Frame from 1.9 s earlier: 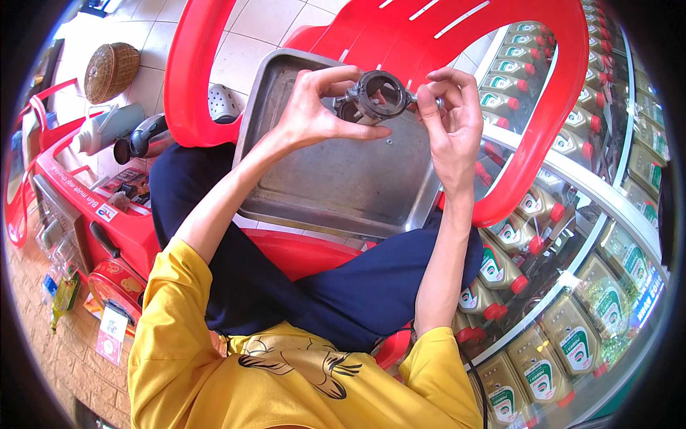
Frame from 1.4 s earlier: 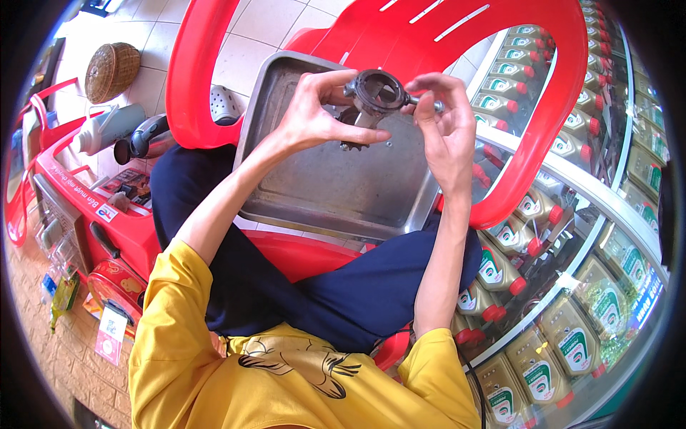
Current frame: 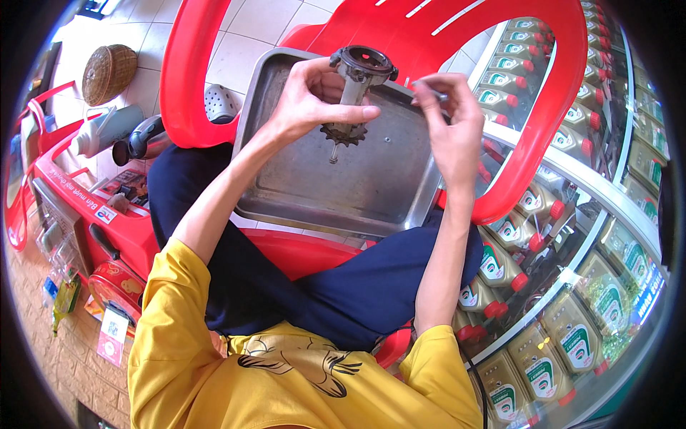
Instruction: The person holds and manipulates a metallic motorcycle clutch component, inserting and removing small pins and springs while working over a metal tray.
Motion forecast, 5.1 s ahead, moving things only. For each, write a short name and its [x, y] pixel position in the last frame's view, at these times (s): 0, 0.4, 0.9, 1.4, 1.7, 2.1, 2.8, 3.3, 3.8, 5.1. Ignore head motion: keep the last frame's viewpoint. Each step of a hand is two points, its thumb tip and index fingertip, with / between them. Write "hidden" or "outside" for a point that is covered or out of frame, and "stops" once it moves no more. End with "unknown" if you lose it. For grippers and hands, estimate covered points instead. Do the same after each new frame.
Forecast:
metal cage-like clutch tool with sprocket: [355, 92] [343, 89] [332, 66] [331, 65] [328, 65] [327, 70] [336, 65] [350, 76] [347, 73] [346, 72]
short steel bolt: [429, 101] hidden hidden hidden hidden hidden hidden [338, 104] stops
long threaded steel bolt: [334, 152] [321, 162] [327, 148] [325, 143] [317, 146] [314, 147] [372, 147] [425, 105] [408, 97] [422, 103]
left hand: [370, 118]/[369, 84] [358, 76]/[360, 88] [317, 34]/[357, 62] [311, 33]/[352, 65] [305, 29]/[356, 70] [307, 34]/[358, 73] [302, 41]/[366, 52] [332, 105]/[360, 44] [329, 96]/[356, 42] [329, 97]/[356, 44]
right hand: [414, 87]/[418, 85] [357, 126]/[363, 119] [340, 140]/[352, 135] [336, 136]/[347, 131] [336, 145]/[328, 132] [313, 137]/[316, 137] [355, 126]/[357, 127] [408, 92]/[404, 94] [398, 102]/[399, 90] [410, 88]/[407, 88]

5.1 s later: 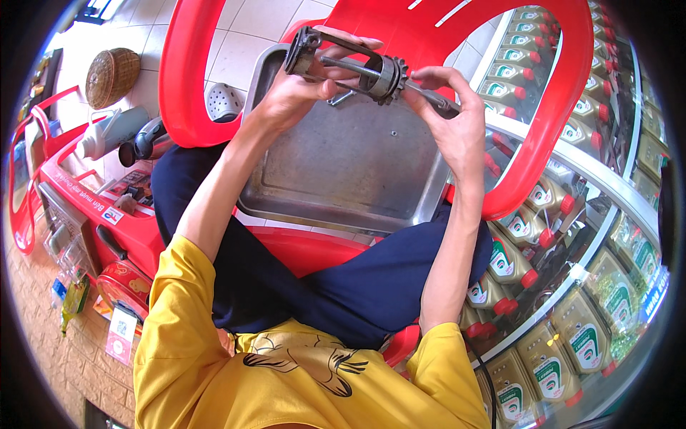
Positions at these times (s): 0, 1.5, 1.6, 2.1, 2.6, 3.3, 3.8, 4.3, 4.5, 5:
long threaded steel bolt: [427, 95] [423, 109] [424, 110] [424, 105] [433, 107] [423, 103] stops
left hand: [330, 92]/[357, 38] [341, 106]/[363, 46] [344, 107]/[364, 50] [334, 93]/[362, 38] [323, 86]/[357, 31] [323, 87]/[356, 36] [322, 84]/[354, 34] stops
right hand: [414, 81]/[411, 81] [400, 107]/[406, 90] [401, 110]/[407, 94] [411, 95]/[412, 81] [401, 100]/[403, 90] [403, 90]/[405, 83] [396, 96]/[406, 84] [403, 89]/[404, 76] [398, 98]/[399, 84] [408, 94]/[407, 81]

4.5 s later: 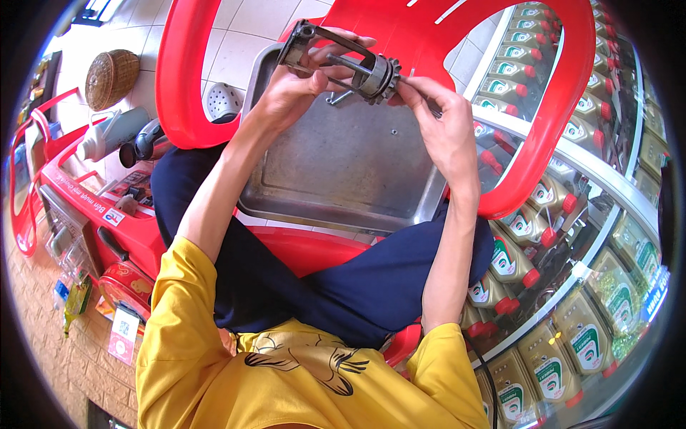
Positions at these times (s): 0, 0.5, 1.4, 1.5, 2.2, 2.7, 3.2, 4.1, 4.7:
metal cage-like clutch tool with sprocket: [341, 63] [341, 64] [344, 102] [346, 134] [368, 244] [387, 283] [310, 180] [357, 260] [384, 271]
long threaded steel bolt: [423, 101] [422, 99] [428, 140] [437, 163] [471, 250] [473, 267] [406, 239] [445, 278] [448, 271]
left hand: [319, 83]/[350, 32] [320, 82]/[350, 28] [324, 137]/[353, 65] [330, 179]/[357, 87] [324, 302]/[373, 154] [337, 351]/[399, 181] [188, 185]/[341, 113] [172, 245]/[410, 209] [190, 253]/[443, 220]
right hand: [397, 96]/[398, 82] [407, 92]/[406, 78] [394, 140]/[398, 131] [403, 158]/[405, 149] [444, 246]/[448, 229] [452, 265]/[457, 243] [408, 230]/[402, 214] [411, 275]/[413, 255] [425, 265]/[430, 251]

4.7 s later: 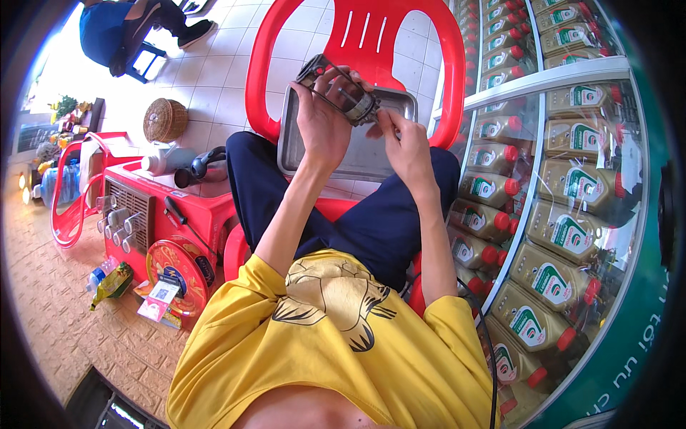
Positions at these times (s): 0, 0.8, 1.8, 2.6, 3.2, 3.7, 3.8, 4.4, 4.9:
metal cage-like clutch tool with sprocket: [338, 90] [333, 90] [333, 102] [332, 110] [340, 118] [340, 121] [340, 121] [333, 117] [331, 119]
long threaded steel bolt: [390, 127] [387, 129] [388, 137] [386, 147] [394, 154] [394, 156] [392, 155] [386, 150] [385, 145]
left hand: [286, 80]/[346, 70] [284, 83]/[341, 70] [281, 94]/[343, 82] [281, 101]/[342, 90] [288, 107]/[349, 98] [289, 109]/[350, 100] [288, 110]/[350, 100] [283, 109]/[341, 96] [280, 109]/[340, 95]
right hand: [373, 121]/[375, 118] [368, 125]/[374, 118] [376, 124]/[376, 123] [366, 139]/[365, 143] [375, 140]/[372, 143] [372, 148]/[369, 150] [378, 141]/[371, 146] [362, 152]/[365, 148] [371, 136]/[369, 138]

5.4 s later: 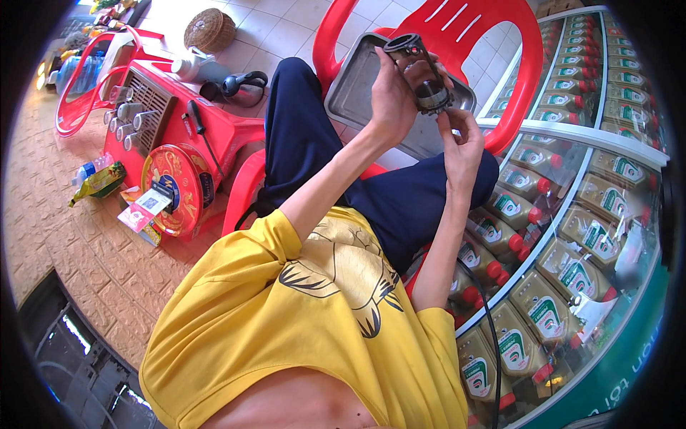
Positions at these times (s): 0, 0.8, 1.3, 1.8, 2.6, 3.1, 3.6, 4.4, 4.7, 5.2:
metal cage-like clutch tool with sprocket: [418, 74] [413, 73] [419, 75] [412, 73] [414, 67] [422, 57] [421, 43] [428, 59] [443, 70] [449, 74]
long threaded steel bolt: [450, 124] [443, 126] [447, 122] [447, 126] [450, 124] [453, 110] [455, 98] [445, 114] stops
left hand: [371, 46]/[434, 59] [365, 48]/[428, 58] [371, 47]/[433, 61] [364, 47]/[424, 57] [365, 40]/[427, 50] [372, 26]/[435, 34] [374, 12]/[432, 21] [364, 24]/[447, 40] [379, 40]/[462, 52] [387, 53]/[461, 48]
right hand: [448, 109]/[441, 110] [442, 108]/[436, 110] [436, 112]/[433, 115] [437, 110]/[433, 111] [446, 102]/[443, 104] [442, 100]/[438, 99] [432, 92]/[435, 89] [433, 106]/[432, 101] [431, 111]/[426, 110] [455, 101]/[451, 102]

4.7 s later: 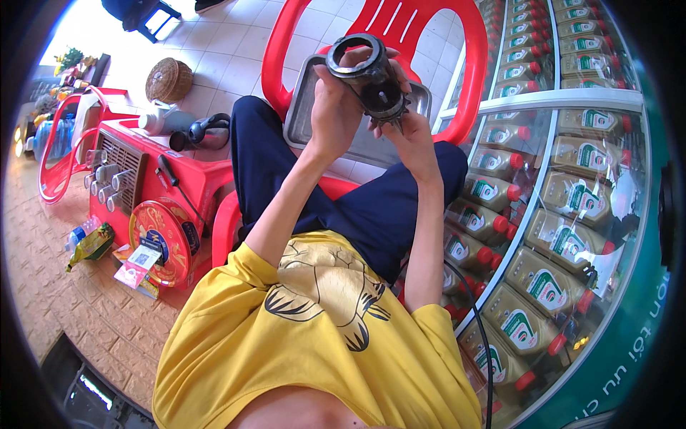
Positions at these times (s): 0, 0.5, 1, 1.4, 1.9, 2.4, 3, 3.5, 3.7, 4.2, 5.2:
metal cage-like clutch tool with sprocket: [370, 78] [375, 81] [349, 70] [331, 71] [335, 72] [354, 80] [360, 82] [363, 82] [359, 81] stops
left hand: [297, 70]/[389, 54] [305, 82]/[386, 51] [276, 64]/[359, 38] [265, 67]/[328, 38] [264, 70]/[340, 39] [274, 81]/[371, 50] [285, 86]/[374, 49] [290, 91]/[371, 51] [289, 89]/[368, 51] [286, 85]/[370, 50] [276, 85]/[362, 48]
right hand: [377, 119]/[372, 119] [398, 103]/[394, 105] [380, 113]/[375, 108] [370, 107]/[372, 107] [389, 97]/[385, 95] [391, 106]/[383, 104] [398, 107]/[387, 104] [386, 119]/[382, 114] [397, 105]/[385, 106] [385, 122]/[382, 114] [390, 108]/[383, 109]

